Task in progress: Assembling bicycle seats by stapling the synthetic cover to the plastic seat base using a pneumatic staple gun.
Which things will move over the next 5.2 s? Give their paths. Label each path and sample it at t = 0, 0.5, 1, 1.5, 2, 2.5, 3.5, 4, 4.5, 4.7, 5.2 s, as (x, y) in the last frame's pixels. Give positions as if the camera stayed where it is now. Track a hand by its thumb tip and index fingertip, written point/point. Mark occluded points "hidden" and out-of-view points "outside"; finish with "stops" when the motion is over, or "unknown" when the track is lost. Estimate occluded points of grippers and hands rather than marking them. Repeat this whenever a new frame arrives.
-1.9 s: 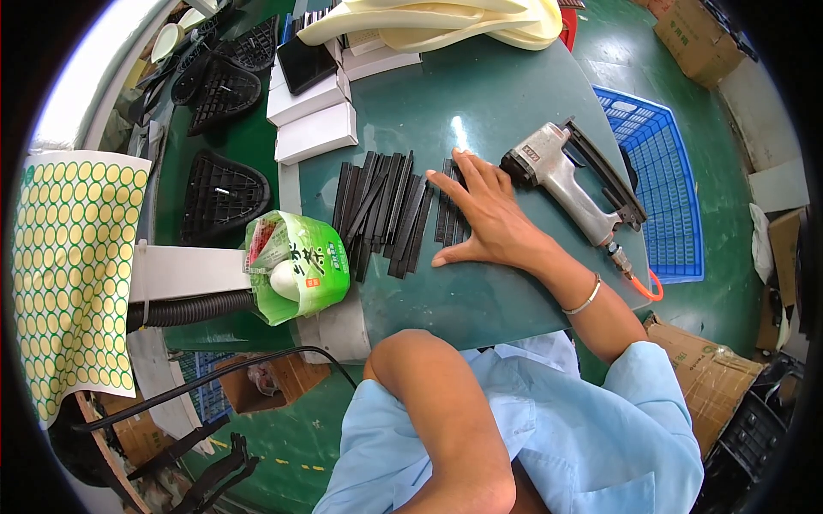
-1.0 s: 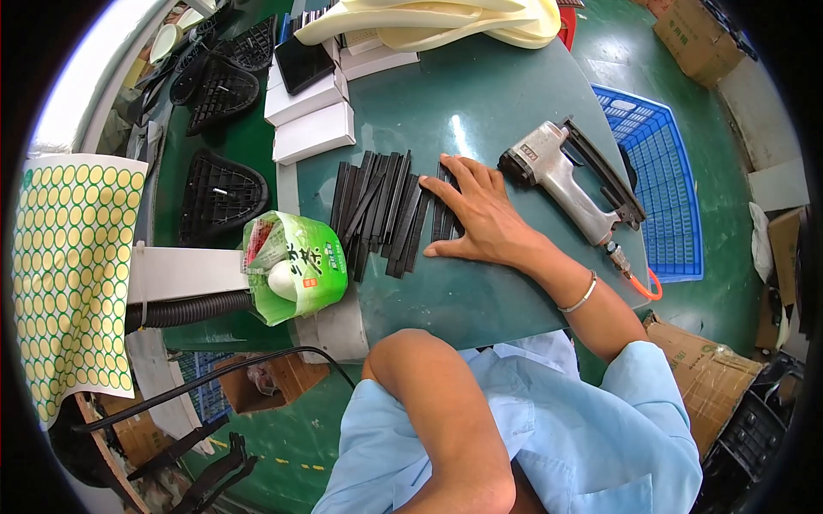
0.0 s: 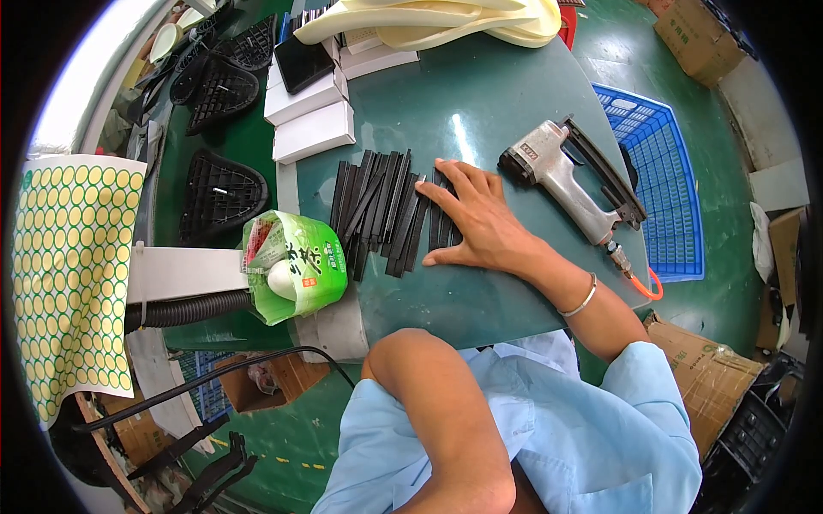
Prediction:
right hand: (433, 261)/(422, 184) (431, 267)/(425, 179) (434, 275)/(418, 190) (432, 273)/(418, 191) (433, 279)/(420, 188) (433, 275)/(422, 187) (450, 275)/(435, 190) (445, 275)/(434, 190) (442, 276)/(427, 190) (443, 282)/(427, 189) (436, 277)/(424, 194)

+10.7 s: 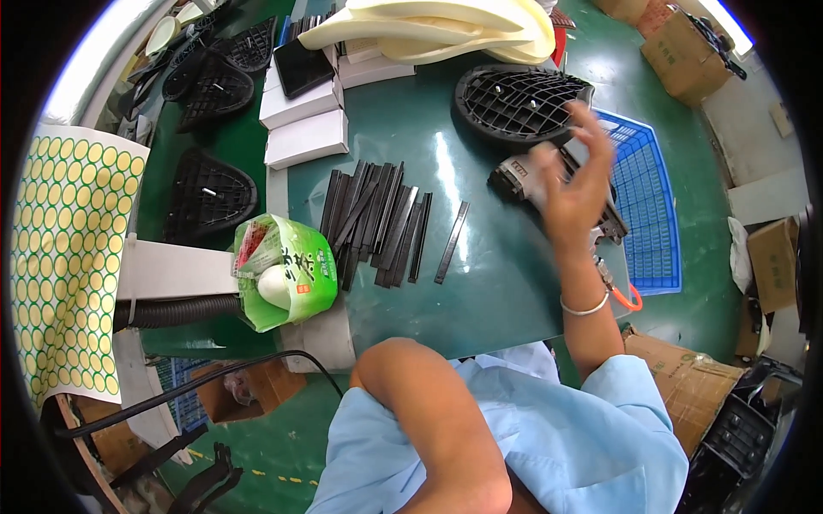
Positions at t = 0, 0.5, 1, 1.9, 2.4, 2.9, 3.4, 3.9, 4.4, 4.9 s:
pneumatic staple gun: (535, 185) (535, 185) (544, 188) (555, 191) (660, 288) (628, 335) (607, 318) (604, 320) (599, 330) (590, 348)
black bicycle seat: (519, 105) (540, 103) (569, 210) (424, 317) (426, 306) (429, 292) (433, 293) (437, 291) (438, 295) (438, 306)
left hand: outside outside outside (372, 355)/(354, 320) (370, 330)/(337, 280) (371, 302)/(334, 251) (374, 306)/(335, 257) (382, 305)/(348, 253) (387, 313)/(356, 258) (392, 330)/(358, 274)
right hand: (534, 152)/(575, 113) (590, 96)/(592, 93) (650, 243)/(642, 178) (560, 238)/(572, 203) (632, 336)/(633, 297) (604, 374)/(604, 349) (603, 360)/(600, 333) (606, 357)/(598, 315) (601, 365)/(591, 321) (593, 382)/(583, 342)

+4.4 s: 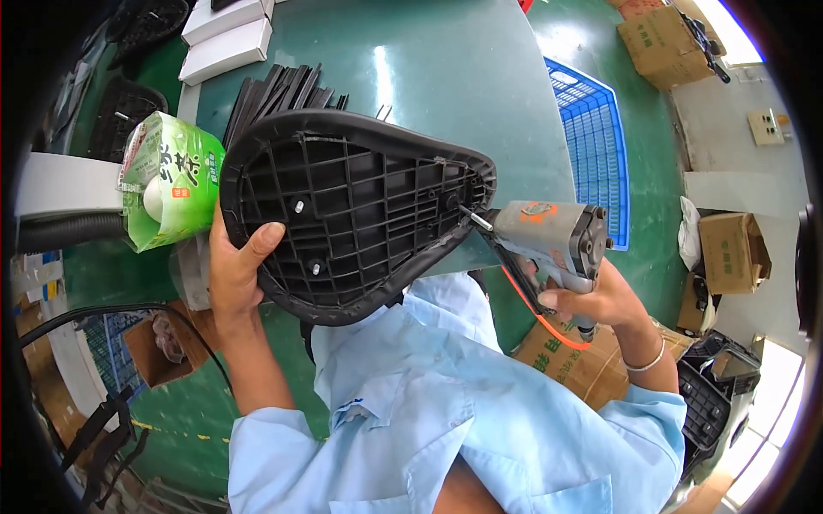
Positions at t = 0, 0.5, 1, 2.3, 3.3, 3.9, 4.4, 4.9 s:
pneumatic staple gun: (549, 249) (547, 260) (540, 275) (547, 295) (551, 313) (537, 302) (531, 308) (525, 311)
black bicycle seat: (347, 212) (344, 224) (346, 241) (416, 208) (417, 197) (441, 188) (411, 186) (395, 194)
left hand: (278, 226)/(255, 170) (284, 249)/(255, 187) (296, 271)/(259, 210) (382, 227)/(331, 160) (403, 219)/(340, 159) (422, 218)/(354, 156) (394, 230)/(317, 191) (387, 256)/(308, 222)
right hand: (547, 305)/(534, 254) (536, 325)/(524, 278) (524, 347)/(513, 303) (533, 353)/(539, 334) (525, 371)/(530, 343) (514, 360)/(517, 307) (507, 365)/(516, 351) (502, 376)/(505, 356)

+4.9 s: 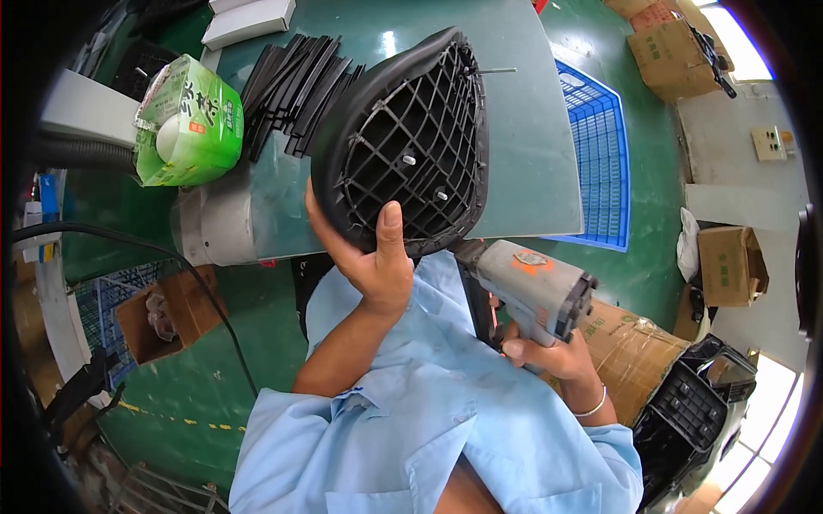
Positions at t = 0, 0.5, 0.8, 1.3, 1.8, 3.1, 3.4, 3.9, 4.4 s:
pneumatic staple gun: (527, 290) (507, 295) (506, 293) (522, 292) (520, 272) (488, 285) (488, 284) (542, 276) (529, 270)
black bicycle seat: (406, 149) (400, 153) (396, 155) (426, 121) (441, 117) (393, 130) (418, 130) (437, 112) (439, 106)
left hand: (394, 207)/(317, 173) (388, 228)/(308, 206) (373, 261)/(283, 196) (352, 161)/(318, 119) (389, 187)/(334, 135) (356, 228)/(296, 191) (349, 216)/(309, 122) (383, 111)/(377, 93) (394, 121)/(383, 98)
right hand: (505, 348)/(508, 330) (487, 356)/(481, 319) (486, 349)/(480, 313) (495, 346)/(501, 309) (493, 321)/(502, 310) (471, 348)/(461, 313) (476, 347)/(468, 309) (517, 328)/(522, 312) (507, 321)/(506, 292)

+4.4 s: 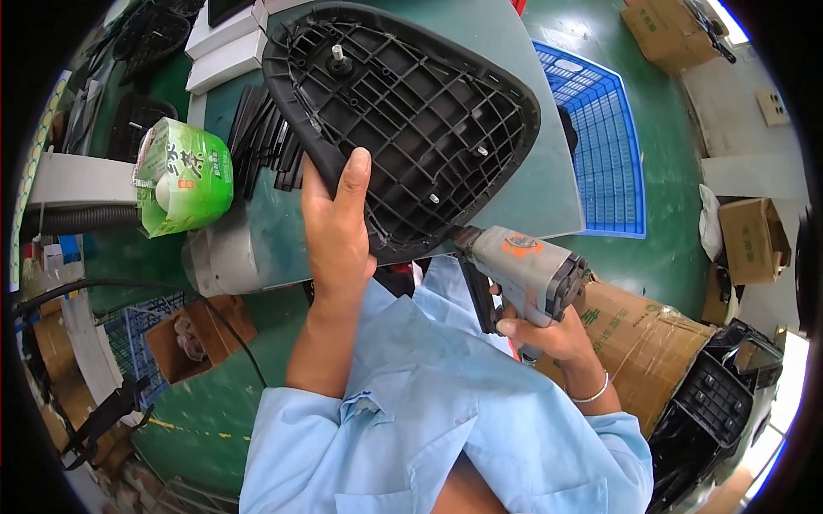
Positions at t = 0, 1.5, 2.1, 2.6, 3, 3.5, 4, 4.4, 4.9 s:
pneumatic staple gun: (522, 276) (503, 290) (495, 285) (511, 285) (552, 280) (540, 267) (535, 277) (520, 291) (506, 316)
black bicycle seat: (403, 126) (369, 155) (351, 166) (333, 201) (379, 165) (385, 167) (391, 187) (393, 198) (395, 196)
left hand: (356, 151)/(350, 127) (324, 203)/(320, 174) (298, 255)/(304, 197) (207, 254)/(208, 220) (279, 214)/(263, 186) (281, 221)/(262, 188) (305, 269)/(273, 244) (323, 282)/(284, 262) (333, 276)/(290, 258)
right hand: (501, 330)/(502, 300) (487, 350)/(480, 310) (481, 344)/(473, 306) (497, 341)/(490, 299) (525, 329)/(524, 282) (520, 322)/(515, 278) (513, 332)/(510, 287) (499, 352)/(493, 307) (482, 374)/(484, 350)

